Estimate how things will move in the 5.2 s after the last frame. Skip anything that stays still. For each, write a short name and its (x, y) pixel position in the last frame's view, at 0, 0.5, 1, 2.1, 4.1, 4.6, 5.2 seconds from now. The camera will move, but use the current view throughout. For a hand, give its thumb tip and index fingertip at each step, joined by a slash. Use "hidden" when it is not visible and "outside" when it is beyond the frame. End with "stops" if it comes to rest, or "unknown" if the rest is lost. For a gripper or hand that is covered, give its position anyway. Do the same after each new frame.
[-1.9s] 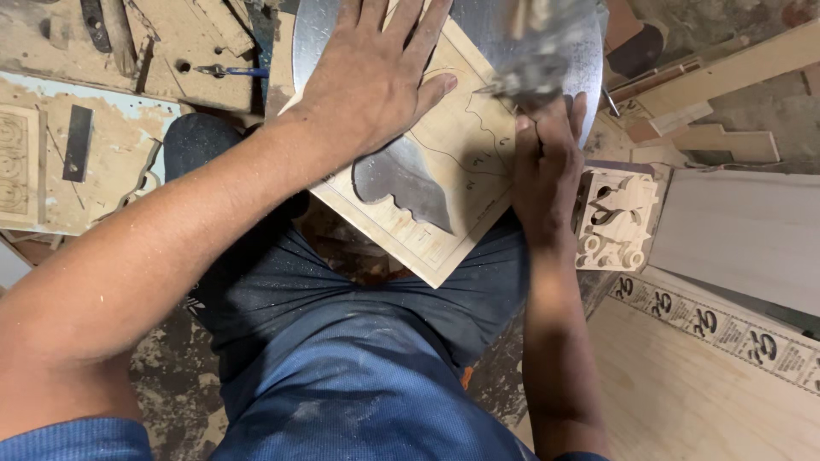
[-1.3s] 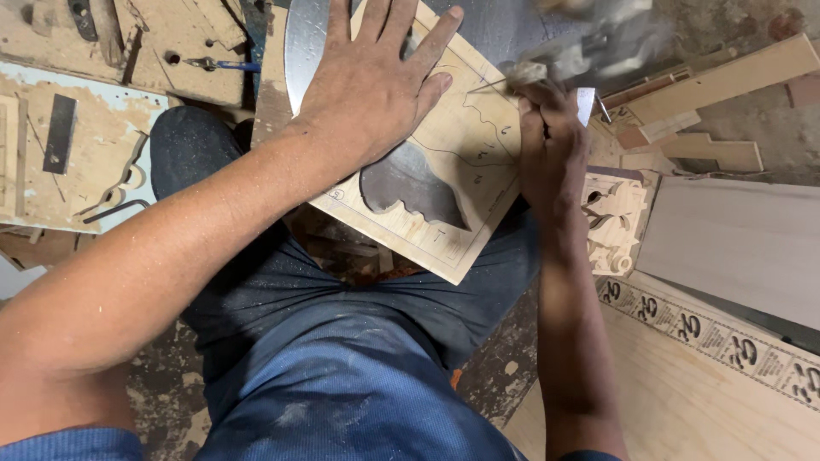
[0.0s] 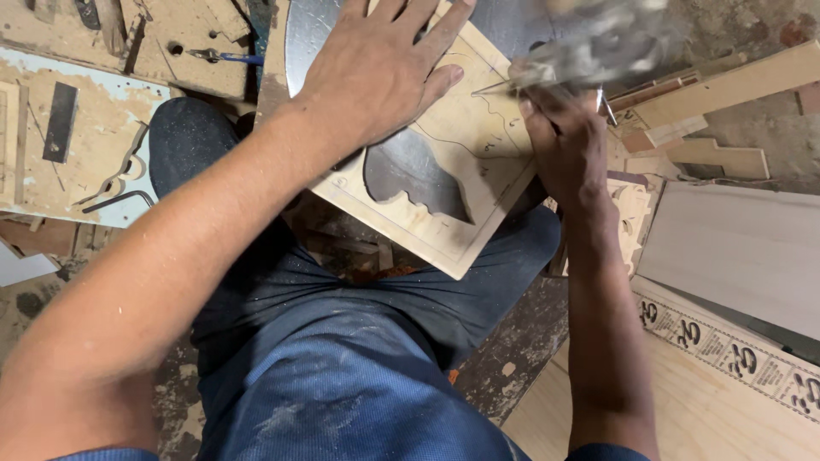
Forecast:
plywood panel with traced pattern and cutouts: (425, 129) (402, 103) (405, 85) (472, 60) (413, 92) (419, 125) (414, 103)
right hand: (534, 105)/(523, 86) (522, 127)/(522, 104) (503, 146)/(510, 104) (439, 179)/(501, 133) (520, 128)/(542, 122) (533, 105)/(527, 88) (531, 124)/(528, 125)

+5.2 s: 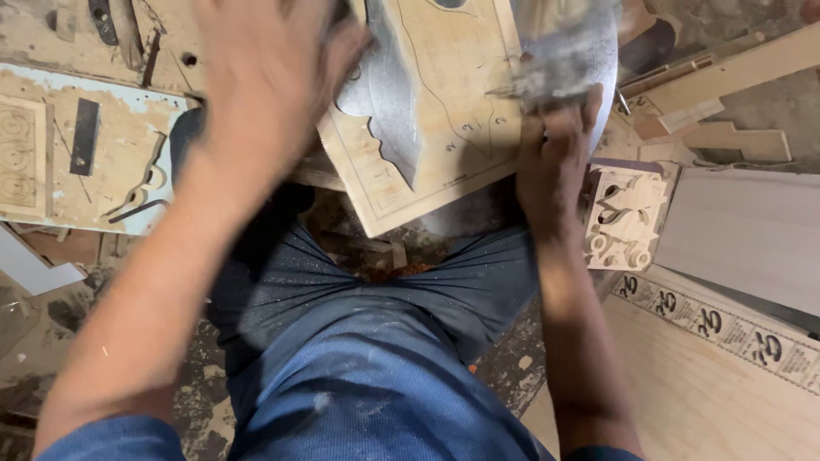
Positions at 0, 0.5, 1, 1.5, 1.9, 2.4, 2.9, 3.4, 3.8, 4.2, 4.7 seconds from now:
plywood panel with traced pattern and cutouts: (415, 90) (422, 58) (453, 39) (508, 25) (504, 26) (445, 31) (439, 31) (416, 45) (396, 51) (386, 57) (409, 46)
right hand: (536, 106)/(533, 108) (516, 120)/(522, 117) (496, 144)/(539, 88) (466, 155)/(543, 107) (480, 147)/(547, 93) (514, 109)/(537, 70) (516, 98)/(522, 98) (522, 93)/(536, 95) (528, 69)/(553, 24) (525, 52)/(521, 45) (523, 70)/(527, 38)

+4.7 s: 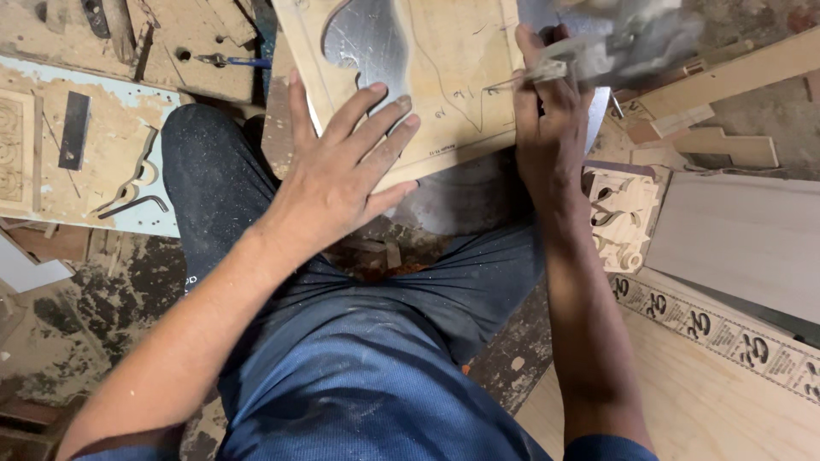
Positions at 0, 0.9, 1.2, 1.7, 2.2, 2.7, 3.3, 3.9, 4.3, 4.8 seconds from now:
plywood panel with traced pattern and cutouts: (406, 61) (434, 33) (433, 33) (424, 32) (427, 26) (433, 25) (429, 22) (423, 22) (412, 30) (408, 29)
left hand: (412, 194)/(413, 121) (393, 158)/(419, 87) (389, 162)/(418, 91) (397, 152)/(417, 77) (397, 147)/(418, 71) (388, 150)/(413, 78) (389, 144)/(414, 64) (386, 141)/(411, 61) (397, 148)/(403, 75) (388, 141)/(400, 71)
right hand: (518, 87)/(522, 55) (530, 91)/(521, 76) (527, 102)/(522, 95) (529, 80)/(529, 48) (527, 80)/(521, 65) (526, 93)/(527, 78) (524, 81)/(522, 75) (493, 126)/(523, 82) (498, 113)/(514, 76) (498, 111)/(521, 73)

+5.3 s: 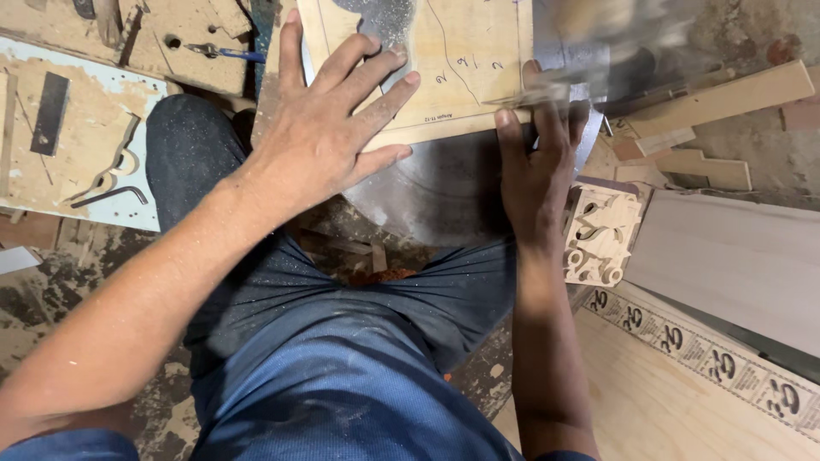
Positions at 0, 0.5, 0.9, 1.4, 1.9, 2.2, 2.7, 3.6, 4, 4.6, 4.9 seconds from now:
plywood panel with traced pattern and cutouts: (413, 31) (390, 47) (372, 75) (415, 173) (422, 174) (421, 172) (414, 165) (413, 152) (431, 169) (428, 159) (426, 154)
left hand: (405, 159)/(412, 81) (430, 143)/(416, 77) (492, 81)/(519, 40) (447, 102)/(471, 43) (448, 100)/(453, 33) (449, 97)/(455, 35) (456, 94)/(475, 35) (469, 86)/(494, 35) (463, 96)/(474, 29) (472, 76)/(494, 7) (470, 72)/(498, 10)
right hand: (501, 115)/(517, 99) (484, 123)/(517, 88) (497, 122)/(522, 94) (506, 116)/(516, 124) (534, 139)/(528, 120) (534, 142)/(527, 120) (529, 155)/(527, 134) (525, 166)/(526, 133) (545, 138)/(539, 127) (541, 137)/(532, 114) (541, 136)/(531, 121)

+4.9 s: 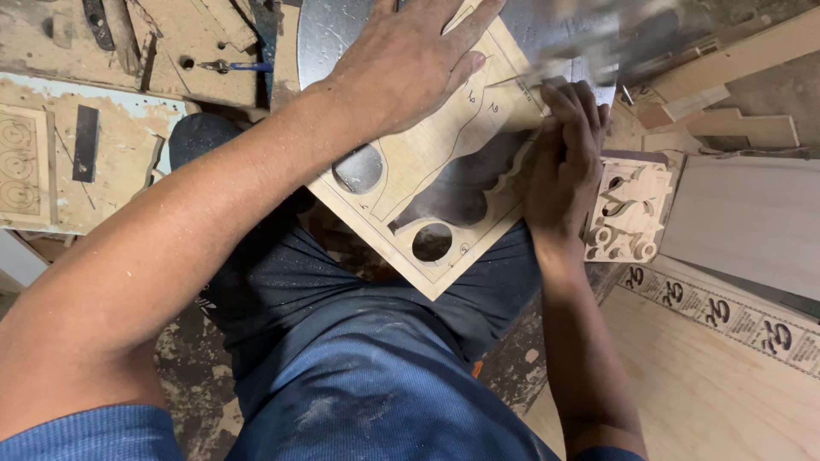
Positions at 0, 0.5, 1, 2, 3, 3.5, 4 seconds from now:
plywood panel with traced pattern and cutouts: (437, 150) (432, 139) (437, 135) (460, 121) (476, 117) (472, 108) (471, 93)
left hand: (476, 61)/outside (487, 52)/outside (481, 46)/outside (464, 47)/outside (462, 36)/outside (480, 27)/outside (495, 20)/outside
right hand: (556, 120)/(545, 104) (548, 124)/(548, 100) (559, 109)/(552, 115) (505, 203)/(523, 161) (531, 175)/(541, 138) (514, 181)/(529, 145) (492, 189)/(519, 148)

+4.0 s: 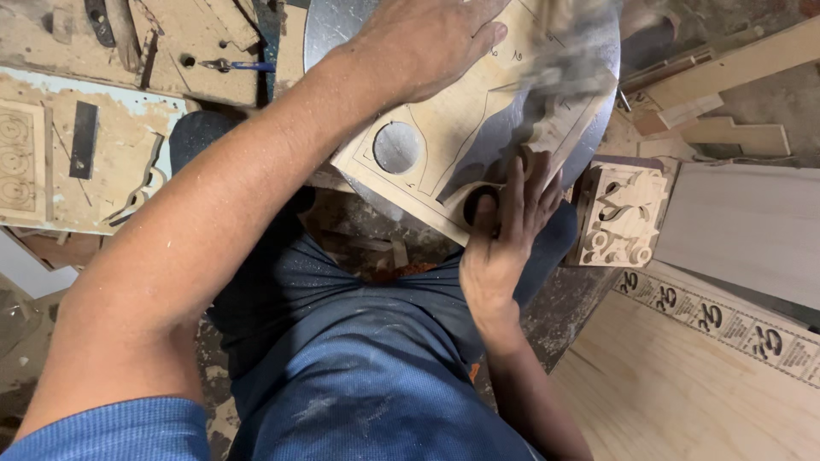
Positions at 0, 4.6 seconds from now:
plywood panel with traced pattern and cutouts: (471, 102) (474, 68)
left hand: (498, 31)/(493, 2) (461, 21)/outside
right hand: (489, 199)/(517, 159) (538, 137)/(552, 100)

